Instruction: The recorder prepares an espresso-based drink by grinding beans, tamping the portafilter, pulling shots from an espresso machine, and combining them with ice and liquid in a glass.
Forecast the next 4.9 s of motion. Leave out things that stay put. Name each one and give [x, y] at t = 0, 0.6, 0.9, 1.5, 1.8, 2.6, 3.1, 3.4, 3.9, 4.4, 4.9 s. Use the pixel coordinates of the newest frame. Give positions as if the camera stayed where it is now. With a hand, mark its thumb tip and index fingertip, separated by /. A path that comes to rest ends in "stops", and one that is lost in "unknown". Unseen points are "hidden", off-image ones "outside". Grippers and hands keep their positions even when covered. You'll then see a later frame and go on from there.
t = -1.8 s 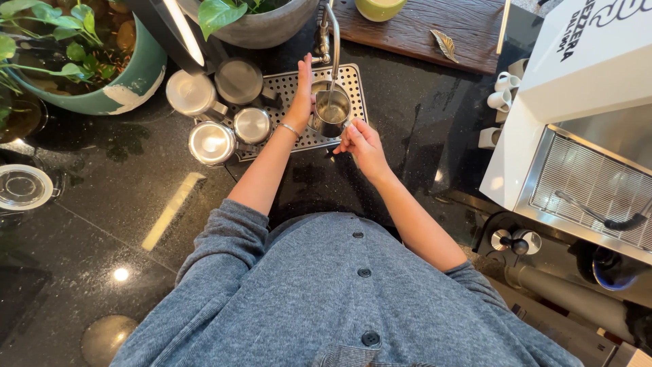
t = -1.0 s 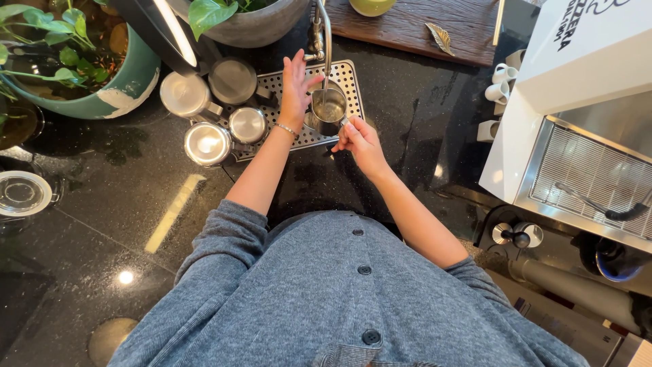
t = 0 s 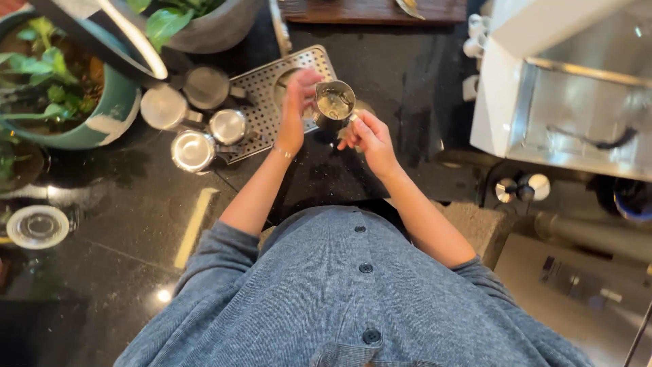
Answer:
stainless steel pitcher: [333, 105] [553, 213] outside outside outside outside outside outside outside outside outside
left hand: [284, 84]/[305, 69] [547, 233]/[563, 195] outside outside outside outside outside outside outside stops
right hand: [357, 120]/[355, 133] [565, 244]/[553, 232] outside outside outside outside outside outside outside outside outside

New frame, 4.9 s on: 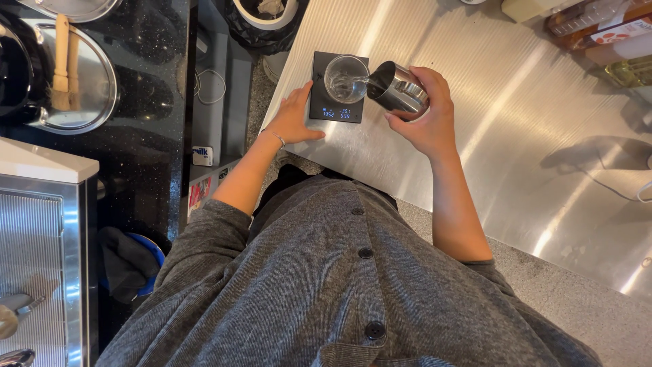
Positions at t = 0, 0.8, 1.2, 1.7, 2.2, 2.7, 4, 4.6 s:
stainless steel pitcher: [397, 89] [398, 90] [401, 89] [401, 85] [406, 98] [386, 102] [386, 102] hidden
clear drinking glass: [345, 80] [345, 80] [345, 80] [345, 80] [333, 83] [314, 68] [352, 196] [548, 334]
left hand: [323, 138]/[308, 79] [322, 138]/[308, 81] [323, 139]/[310, 82] [329, 132]/[314, 76] [339, 117]/[317, 69] [332, 96]/[305, 54] [345, 227]/[357, 179] outside/[596, 343]
right hand: [388, 115]/[411, 70] [390, 115]/[412, 69] [392, 116]/[416, 70] [387, 111]/[417, 69] [391, 115]/[423, 91] [397, 130]/[415, 113] [376, 218]/[372, 227] outside/[522, 362]

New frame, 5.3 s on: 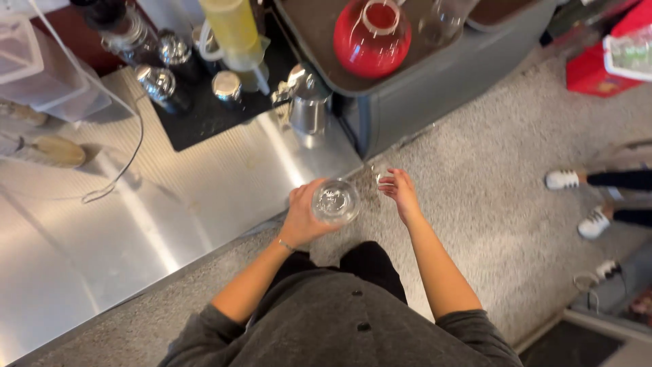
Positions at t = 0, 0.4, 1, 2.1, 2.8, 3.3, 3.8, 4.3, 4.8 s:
clear drinking glass: [335, 202] [280, 159] [232, 143] [204, 115] [197, 123] [210, 116] [234, 66] [229, 55] [209, 76]
metal ice scoop: hidden hidden hidden [256, 63] [188, 78] [222, 36] [256, 39] [250, 21] [224, 31]
grey ice machine lid: [443, 90] [372, 59] outside outside stops
left hand: [342, 226]/[328, 181] [302, 171]/[260, 145] [252, 135]/[203, 143] [216, 105]/[173, 125] [208, 108]/[171, 133] [231, 109]/[190, 126] [253, 71]/[210, 68] [251, 58]/[207, 57] [227, 70]/[188, 77]
right hand: [396, 170]/[385, 169] [367, 93]/[350, 109] [178, 14]/[178, 29] [258, 57]/[268, 55] [201, 64]/[205, 67] [240, 26]/[241, 31] [273, 18]/[276, 25] outside/[269, 4] [233, 5]/[236, 14]

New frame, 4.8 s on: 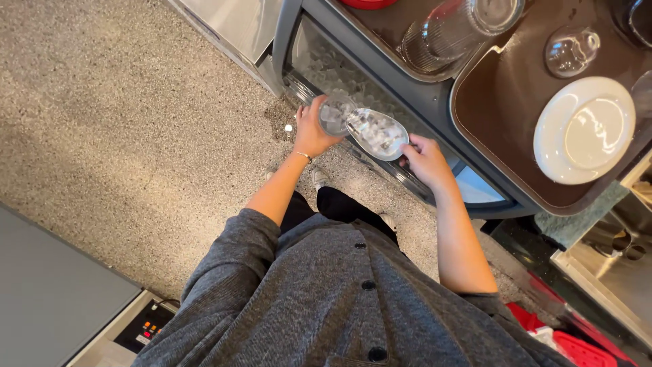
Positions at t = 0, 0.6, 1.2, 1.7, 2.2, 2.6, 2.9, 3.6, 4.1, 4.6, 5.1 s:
clear drinking glass: [335, 115] [322, 91] [319, 64] [294, 56] [145, 43] [89, 26] [66, 7] outside outside outside outside
metal ice scoop: [378, 134] [364, 109] [372, 93] [369, 87] [369, 87] [369, 87] hidden hidden hidden hidden hidden
left hand: [344, 137]/[329, 97] [330, 114]/[312, 71] [329, 89]/[308, 46] [310, 80]/[288, 42] [168, 67]/[131, 26] [110, 43]/[67, 13] [98, 32]/[49, 0] outside outside outside outside
right hand: [401, 147]/[395, 147] [386, 120]/[382, 121] [393, 109]/[385, 109] [377, 81]/[383, 64] [323, 80]/[319, 76] [103, 16]/[109, 1] [62, 35]/outside outside outside outside outside

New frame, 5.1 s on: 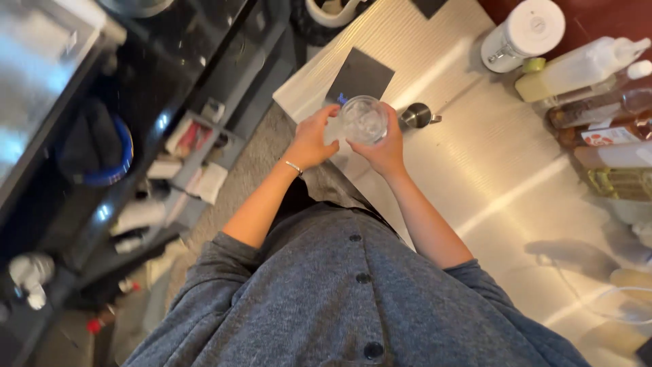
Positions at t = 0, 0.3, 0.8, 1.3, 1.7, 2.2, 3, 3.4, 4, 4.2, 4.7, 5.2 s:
stainless steel pitcher: [415, 117] [415, 117] [415, 117] [415, 117] [415, 117] [415, 117] [393, 129] [399, 121] [393, 97] [392, 97] [393, 98] [397, 105]
clear drinking glass: [364, 120] [356, 109] [352, 103] [353, 101] [352, 100] [355, 97] stops
left hand: [338, 141]/[337, 103] [317, 126]/[324, 85] [317, 121]/[325, 75] [325, 126]/[334, 73] [327, 122]/[335, 74] [324, 118]/[331, 76] [335, 148]/[344, 119] [306, 101]/[300, 87] [311, 103]/[318, 76] [311, 103]/[319, 76] [309, 104]/[320, 77] [316, 106]/[322, 75]
right hand: [350, 142]/[378, 104] [334, 123]/[369, 90] [325, 112]/[364, 88] [324, 107]/[363, 82] [323, 106]/[360, 83] [323, 108]/[375, 80] [404, 145]/[410, 143] [412, 127]/[410, 135] [398, 90]/[408, 104] [394, 92]/[408, 108] [393, 92]/[408, 106] [411, 97]/[413, 116]

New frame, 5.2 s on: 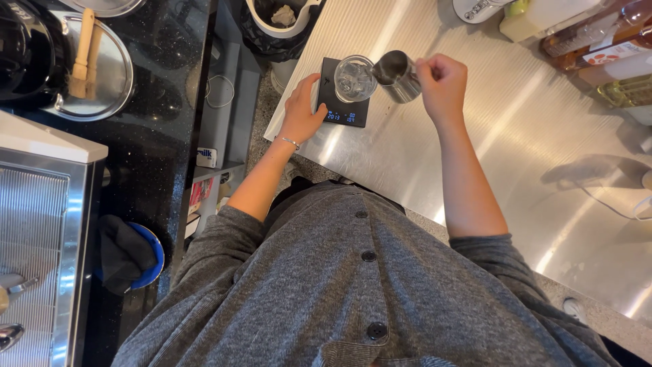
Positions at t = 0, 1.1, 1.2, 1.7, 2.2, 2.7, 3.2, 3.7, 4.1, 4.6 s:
stainless steel pitcher: [397, 76] [388, 93] [397, 114] stops
small espresso cup with handle: hidden hidden hidden hidden outside [96, 261] [335, 143] [402, 104] [387, 111] [387, 115]
left hand: [323, 107]/[318, 74] [276, 193]/[257, 177] [265, 207]/[245, 193] [92, 344]/[68, 340] outside [43, 355]/[59, 327] [264, 187]/[277, 182] [331, 151]/[337, 148] [317, 138]/[324, 130] [320, 137]/[326, 129]
right hand: [415, 62]/[423, 80] [395, 90]/[393, 94] [355, 105]/[354, 110] [94, 273]/[86, 267] [16, 304]/[25, 298] [125, 262]/[130, 262] [356, 163]/[351, 167] [413, 128]/[406, 130] [396, 136]/[390, 136] [395, 140]/[389, 138]

